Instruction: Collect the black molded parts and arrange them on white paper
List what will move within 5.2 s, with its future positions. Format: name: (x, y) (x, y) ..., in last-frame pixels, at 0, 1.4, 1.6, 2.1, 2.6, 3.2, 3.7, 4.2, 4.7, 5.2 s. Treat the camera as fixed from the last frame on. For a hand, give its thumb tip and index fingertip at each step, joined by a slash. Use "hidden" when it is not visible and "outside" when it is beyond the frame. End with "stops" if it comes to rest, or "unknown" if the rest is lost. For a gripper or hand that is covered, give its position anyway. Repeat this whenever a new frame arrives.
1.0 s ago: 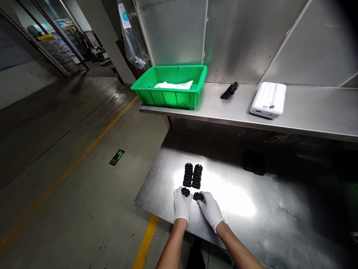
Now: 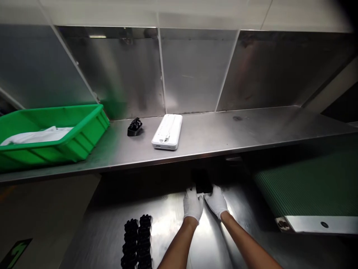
left hand: (199, 196)/(195, 186) outside unknown

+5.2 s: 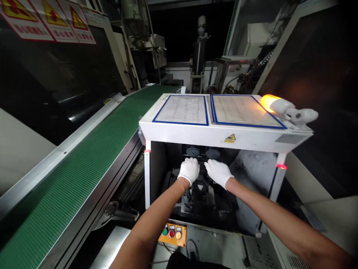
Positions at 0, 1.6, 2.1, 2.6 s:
right hand: (205, 163)/(208, 166) (168, 262)/(168, 250) outside outside

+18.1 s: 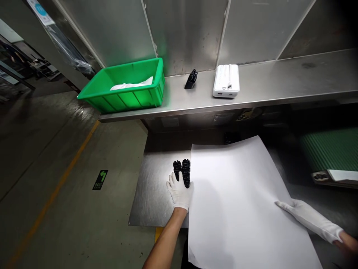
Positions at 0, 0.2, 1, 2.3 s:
black molded part: (178, 177) (174, 178) (171, 184) (172, 181)
black molded part: (187, 183) (183, 185) (179, 188) (179, 195)
left hand: (191, 183)/(180, 172) (186, 183)/(177, 174) (180, 188)/(173, 183) (172, 201)/(177, 193)

